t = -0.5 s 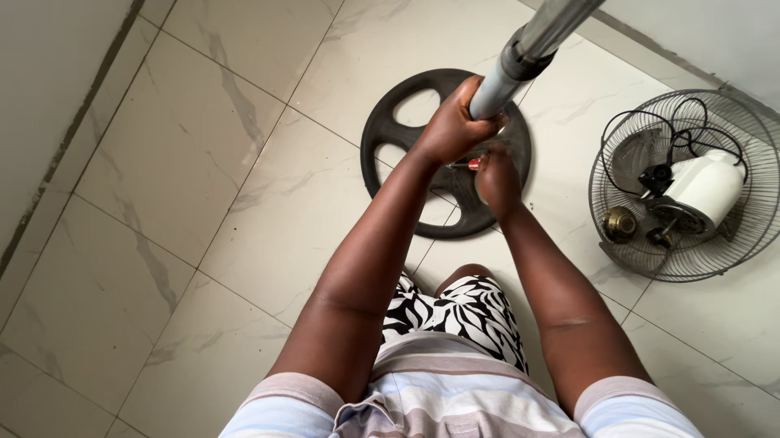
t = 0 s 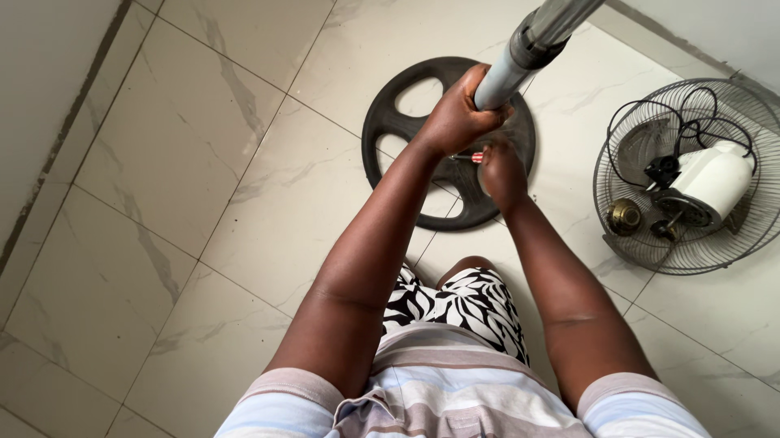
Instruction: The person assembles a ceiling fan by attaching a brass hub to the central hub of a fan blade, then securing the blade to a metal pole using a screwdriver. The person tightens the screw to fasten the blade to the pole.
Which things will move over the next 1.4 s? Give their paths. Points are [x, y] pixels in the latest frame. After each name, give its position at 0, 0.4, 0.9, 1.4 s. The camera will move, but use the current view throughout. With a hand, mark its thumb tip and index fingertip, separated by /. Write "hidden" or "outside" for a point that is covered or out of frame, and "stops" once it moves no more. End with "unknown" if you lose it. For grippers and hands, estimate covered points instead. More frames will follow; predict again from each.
right hand: [486, 149]/[487, 144] [474, 159]/[481, 153] [478, 157]/[488, 151] [478, 169]/[488, 174]

